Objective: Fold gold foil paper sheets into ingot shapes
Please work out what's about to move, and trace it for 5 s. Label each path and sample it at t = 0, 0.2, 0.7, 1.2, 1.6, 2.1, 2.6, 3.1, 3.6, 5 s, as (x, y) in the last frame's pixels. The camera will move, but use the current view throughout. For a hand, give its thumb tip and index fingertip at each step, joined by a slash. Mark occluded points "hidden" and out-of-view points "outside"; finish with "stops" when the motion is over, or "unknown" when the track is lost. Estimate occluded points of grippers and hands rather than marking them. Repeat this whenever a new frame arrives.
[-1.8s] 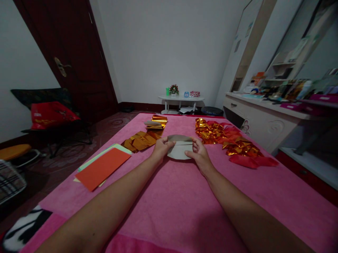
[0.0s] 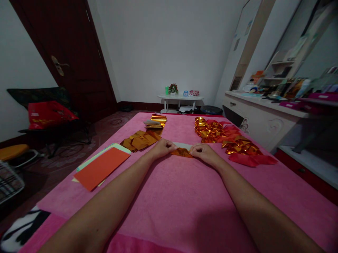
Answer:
gold foil paper sheet: (182, 150) (183, 150) (183, 148) (183, 148) (184, 146) (184, 145) stops
left hand: (178, 149)/(175, 152) (178, 150)/(176, 150) (178, 150)/(174, 140) (180, 153)/(175, 138) (180, 147)/(179, 146) (179, 143)/(176, 143) (175, 145)/(177, 148) (180, 147)/(179, 141) (179, 144)/(178, 145) (180, 144)/(177, 145)
right hand: (191, 153)/(195, 158) (193, 152)/(195, 156) (187, 152)/(192, 141) (187, 153)/(189, 152) (185, 150)/(188, 149) (188, 143)/(191, 142) (192, 143)/(195, 143) (188, 146)/(190, 141) (188, 144)/(189, 144) (189, 143)/(193, 144)

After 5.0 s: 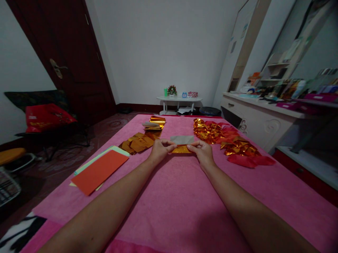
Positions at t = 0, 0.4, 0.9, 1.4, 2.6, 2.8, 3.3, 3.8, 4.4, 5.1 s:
gold foil paper sheet: (182, 145) (181, 148) (180, 150) (181, 150) (181, 151) (183, 150) (180, 155) stops
left hand: (178, 146)/(176, 147) (176, 149)/(174, 148) (173, 152)/(175, 151) (174, 151)/(176, 148) (176, 158)/(175, 154) (179, 155)/(176, 155) (172, 153)/(177, 155) (171, 158)/(178, 158) (179, 161)/(178, 162) (178, 158)/(175, 160)
right hand: (187, 144)/(191, 146) (186, 149)/(190, 148) (187, 152)/(187, 150) (190, 151)/(186, 148) (193, 158)/(186, 155) (196, 159)/(186, 151) (191, 157)/(188, 155) (181, 165)/(178, 159) (183, 164)/(184, 164) (188, 165)/(186, 164)

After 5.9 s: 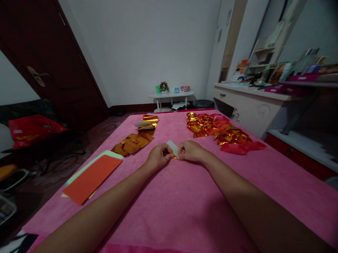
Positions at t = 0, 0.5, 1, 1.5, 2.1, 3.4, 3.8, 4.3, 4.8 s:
left hand: (172, 156)/(171, 155) (172, 155)/(172, 155) (172, 155)/(172, 155) (171, 156)/(172, 155) (170, 156)/(176, 156) (175, 161)/(180, 161) (173, 160)/(178, 161) (176, 161)/(181, 161) (178, 163)/(181, 162)
right hand: (178, 158)/(180, 156) (178, 149)/(180, 149) (178, 156)/(176, 155) (175, 157)/(177, 156) (176, 151)/(178, 144) (181, 155)/(180, 155) (182, 156)/(182, 155) (183, 154)/(186, 155) (180, 150)/(181, 145)

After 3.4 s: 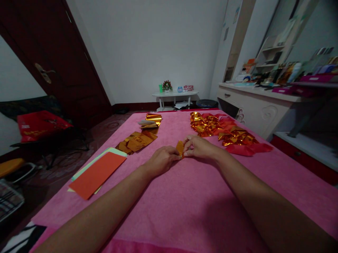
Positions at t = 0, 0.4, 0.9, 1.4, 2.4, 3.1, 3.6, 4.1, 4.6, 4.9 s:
gold foil paper sheet: (180, 149) (180, 150) (181, 149) (181, 149) (188, 148) (188, 155) (185, 152) (172, 151) stops
left hand: (179, 160)/(184, 160) (178, 159)/(182, 161) (180, 160)/(185, 160) (183, 162)/(185, 161) (184, 157)/(178, 151) (184, 149)/(178, 151) (180, 147)/(175, 150) (165, 148)/(163, 148) (167, 148)/(167, 150) (172, 150)/(167, 152)
right hand: (185, 155)/(184, 154) (186, 156)/(186, 154) (187, 153)/(191, 154) (184, 150)/(184, 145) (190, 145)/(190, 143) (181, 149)/(184, 148) (183, 145)/(184, 148) (188, 153)/(183, 152) (178, 156)/(178, 156) (177, 155)/(178, 156)

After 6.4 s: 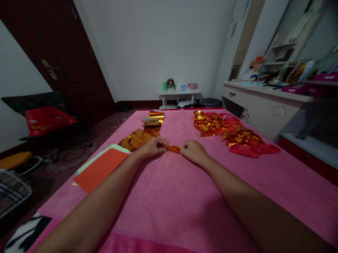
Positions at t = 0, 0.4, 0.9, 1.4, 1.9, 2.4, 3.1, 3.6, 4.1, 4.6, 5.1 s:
gold foil paper sheet: (173, 149) (176, 149) (177, 149) (177, 147) (177, 144) (175, 145) (175, 144) (174, 141) (175, 142) (177, 137) (177, 136)
left hand: (165, 151)/(169, 149) (171, 146)/(168, 149) (175, 150)/(170, 147) (176, 148)/(174, 146) (175, 145)/(174, 141) (176, 145)/(175, 141) (176, 147)/(175, 142) (175, 144)/(172, 137) (176, 145)/(173, 137) (170, 138)/(169, 135) (171, 138)/(170, 136)
right hand: (184, 151)/(183, 154) (185, 149)/(186, 151) (184, 149)/(186, 146) (178, 149)/(182, 152) (182, 143)/(183, 142) (178, 144)/(179, 149) (178, 147)/(178, 148) (180, 143)/(181, 142) (179, 144)/(181, 143) (182, 140)/(184, 138) (184, 140)/(185, 136)

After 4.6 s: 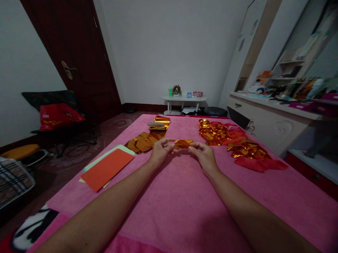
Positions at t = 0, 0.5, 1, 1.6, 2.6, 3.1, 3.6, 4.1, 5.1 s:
gold foil paper sheet: (183, 144) (183, 143) (182, 144) (182, 148) (177, 156) (177, 155) (180, 153) stops
left hand: (177, 144)/(176, 141) (178, 145)/(177, 142) (176, 145)/(174, 141) (177, 144)/(174, 141) (174, 146)/(174, 145) (175, 165)/(176, 162) (179, 161)/(180, 159) (180, 164)/(182, 165) (175, 161)/(182, 163)
right hand: (189, 147)/(190, 146) (190, 148)/(191, 144) (196, 143)/(196, 141) (185, 151)/(186, 147) (182, 161)/(178, 161) (183, 161)/(180, 162) (184, 157)/(182, 159) (184, 158)/(181, 154) (184, 158)/(182, 157)

